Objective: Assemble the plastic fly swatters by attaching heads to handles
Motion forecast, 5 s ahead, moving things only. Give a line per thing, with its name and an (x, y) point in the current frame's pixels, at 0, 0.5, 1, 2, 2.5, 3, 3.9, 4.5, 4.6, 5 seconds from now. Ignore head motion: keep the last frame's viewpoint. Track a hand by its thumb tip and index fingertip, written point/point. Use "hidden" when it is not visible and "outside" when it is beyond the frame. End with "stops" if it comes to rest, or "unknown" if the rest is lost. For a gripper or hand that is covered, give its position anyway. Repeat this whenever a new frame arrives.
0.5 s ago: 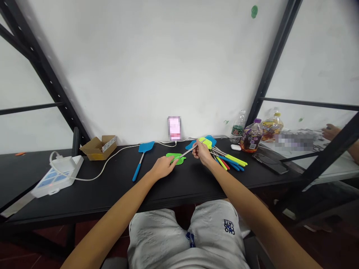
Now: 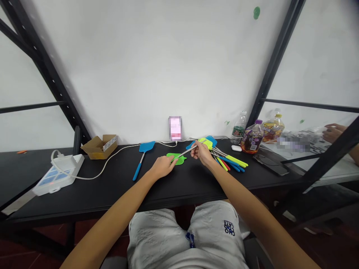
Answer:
green fly swatter head: (176, 158) (176, 158) (176, 158) (176, 158) (176, 158) (175, 158) (176, 165) (185, 151) (190, 143) (196, 136)
metal swatter handle with green grip: (185, 152) (183, 153) (181, 154) (181, 156) (179, 154) (171, 152) (169, 151) (170, 152) (170, 152) (173, 153)
left hand: (177, 160)/(173, 163) (178, 159)/(172, 166) (179, 159)/(172, 166) (180, 160)/(174, 167) (177, 158)/(175, 161) (171, 154)/(171, 157) (167, 154)/(169, 156) (169, 154)/(171, 154) (169, 154)/(171, 155) (171, 156)/(173, 158)
right hand: (195, 140)/(193, 146) (195, 143)/(193, 146) (195, 143)/(194, 146) (188, 147)/(187, 151) (179, 154)/(180, 156) (177, 161)/(177, 156) (183, 169)/(185, 163) (188, 150)/(194, 154) (191, 145)/(197, 150) (191, 143)/(190, 145)

